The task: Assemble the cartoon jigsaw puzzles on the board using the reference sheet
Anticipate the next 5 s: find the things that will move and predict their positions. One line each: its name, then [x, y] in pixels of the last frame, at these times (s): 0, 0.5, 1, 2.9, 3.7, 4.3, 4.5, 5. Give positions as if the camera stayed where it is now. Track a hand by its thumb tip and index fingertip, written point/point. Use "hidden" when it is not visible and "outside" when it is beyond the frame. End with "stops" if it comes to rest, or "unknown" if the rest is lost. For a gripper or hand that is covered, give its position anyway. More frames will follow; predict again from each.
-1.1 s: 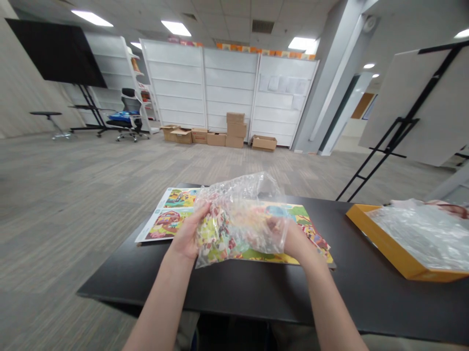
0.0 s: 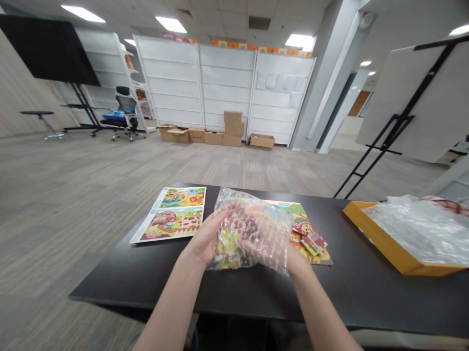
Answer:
clear plastic bag: [251, 231] [252, 232] [260, 231] [212, 191] [230, 193] [420, 188] [422, 199] [428, 224]
pile of mixed jigsaw pieces: [237, 239] [237, 236] [253, 226] [238, 233] [251, 242] stops
left hand: [232, 209]/[237, 205] [229, 205]/[232, 203] [247, 232]/[245, 210] [185, 199]/[187, 193] [200, 199]/[198, 194] [252, 212]/[241, 201] [251, 211]/[241, 202] [241, 212]/[232, 204]
right hand: [239, 241]/[236, 215] [236, 238]/[234, 218] [255, 215]/[253, 203] [237, 229]/[238, 221] [241, 229]/[246, 205] [455, 196]/[448, 197] unknown

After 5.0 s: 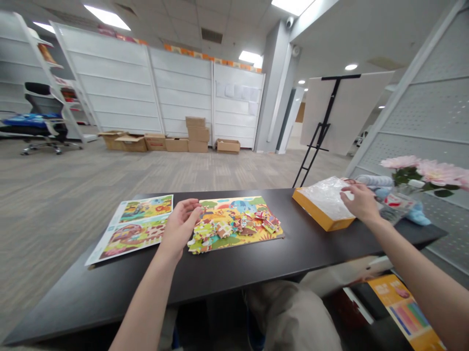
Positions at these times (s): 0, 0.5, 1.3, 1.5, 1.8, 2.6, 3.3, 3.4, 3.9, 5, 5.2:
pile of mixed jigsaw pieces: [216, 228] [216, 228] [226, 225] [221, 225] [224, 226] [231, 225] [232, 226] [232, 227] [230, 228] [224, 233] [232, 241]
bunch of red and pink jigsaw pieces: [267, 220] [267, 220] [267, 218] [264, 216] [267, 218] [280, 217] [288, 219] stops
left hand: [206, 207]/[199, 203] [199, 212]/[197, 209] [217, 240]/[214, 217] [213, 240]/[209, 219] [211, 240]/[212, 224] [220, 231]/[222, 223] [221, 232]/[226, 224] [221, 233]/[227, 225] [225, 238]/[230, 227] [229, 238]/[233, 227] [243, 250]/[248, 236]
right hand: [341, 193]/[344, 188] [323, 208]/[319, 206] [257, 214]/[259, 208] [257, 218]/[260, 211] [263, 220]/[263, 214] [280, 217]/[280, 214] [245, 227]/[243, 213] [241, 237]/[237, 216] [243, 229]/[240, 223] [256, 208]/[258, 202] [256, 208]/[257, 204]

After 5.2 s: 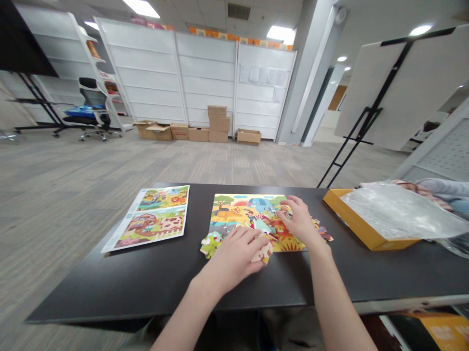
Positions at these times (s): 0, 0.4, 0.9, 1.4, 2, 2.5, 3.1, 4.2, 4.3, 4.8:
pile of mixed jigsaw pieces: [248, 247] [252, 254] [252, 257] stops
small green jigsaw cluster: [212, 244] [212, 244] [207, 243] [203, 241] [190, 227] hidden hidden [190, 230] stops
pale blue corner jigsaw piece: hidden hidden hidden hidden [209, 236] [209, 236] [205, 234] [221, 199] stops
left hand: [261, 262]/[268, 245] [284, 286]/[281, 263] [243, 247]/[247, 232] [211, 249]/[215, 236] [198, 232]/[196, 223] [209, 243]/[212, 232] [204, 229]/[206, 225] [219, 201]/[217, 198] stops
right hand: [278, 210]/[279, 205] [276, 212]/[276, 207] [278, 208]/[276, 205] [278, 207]/[276, 206] [277, 209]/[275, 207] [275, 209]/[273, 209] [274, 210]/[272, 209] [265, 214]/[264, 213] stops

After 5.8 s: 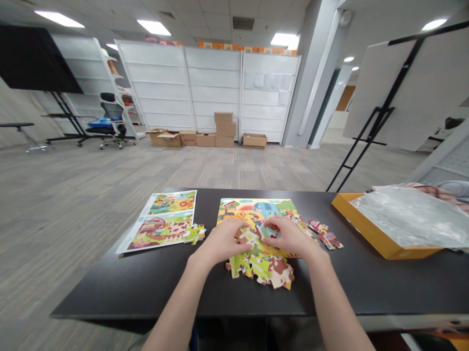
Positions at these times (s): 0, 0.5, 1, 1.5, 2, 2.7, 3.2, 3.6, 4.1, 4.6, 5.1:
blue and red jigsaw piece: [267, 232] [275, 223] [255, 205] [252, 206] [248, 206] [248, 206] [248, 206] hidden hidden hidden hidden
red barn roof jigsaw piece: hidden hidden [277, 239] [277, 239] [277, 239] [278, 237] [279, 218] [240, 198] [237, 202] stops
left hand: [250, 247]/[249, 228] [247, 243]/[246, 224] [249, 247]/[248, 221] [242, 245]/[243, 220] [247, 247]/[247, 223] [247, 250]/[245, 235] [244, 251]/[241, 246] [245, 248]/[241, 244] [243, 241]/[242, 241] [241, 239]/[240, 240] [242, 238]/[240, 238]
right hand: [264, 239]/[265, 231] [270, 227]/[268, 219] [260, 208]/[255, 205] [254, 206]/[252, 205] [276, 235]/[274, 225] [282, 245]/[272, 231] [276, 225]/[272, 215] [244, 203]/[239, 195] [244, 205]/[237, 201] [237, 205]/[233, 201] [234, 204]/[233, 201]

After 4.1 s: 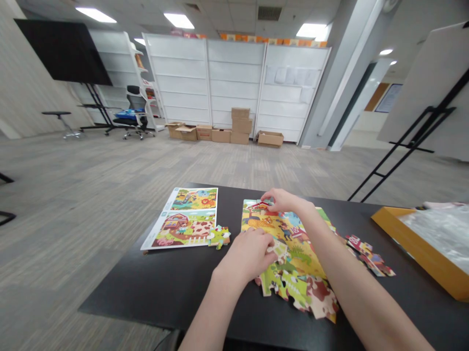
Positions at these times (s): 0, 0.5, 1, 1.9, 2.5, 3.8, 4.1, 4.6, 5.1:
right hand: [270, 209]/[261, 203] [262, 208]/[257, 203] [259, 207]/[257, 202] [282, 214]/[278, 204] [274, 211]/[277, 205] [272, 209]/[269, 202] [271, 209]/[268, 201] [271, 208]/[268, 204] [271, 209]/[268, 206]

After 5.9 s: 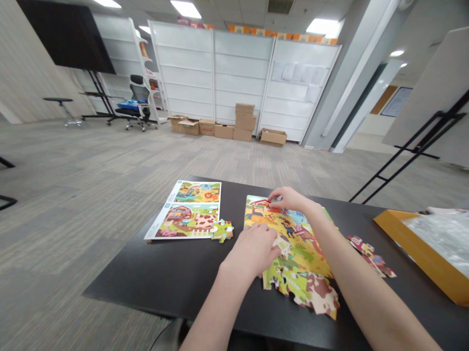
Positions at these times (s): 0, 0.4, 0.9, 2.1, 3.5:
red barn window jigsaw piece: [300, 230] [300, 230] [300, 230] [290, 225] [274, 219]
left hand: [279, 248]/[274, 246] [279, 248]/[274, 246] [281, 251]/[275, 247] [287, 254]/[281, 243] [269, 237]/[266, 233]
right hand: [270, 205]/[268, 204] [270, 205]/[268, 204] [285, 201]/[284, 199] [291, 232]/[286, 216] [285, 221]/[283, 215]

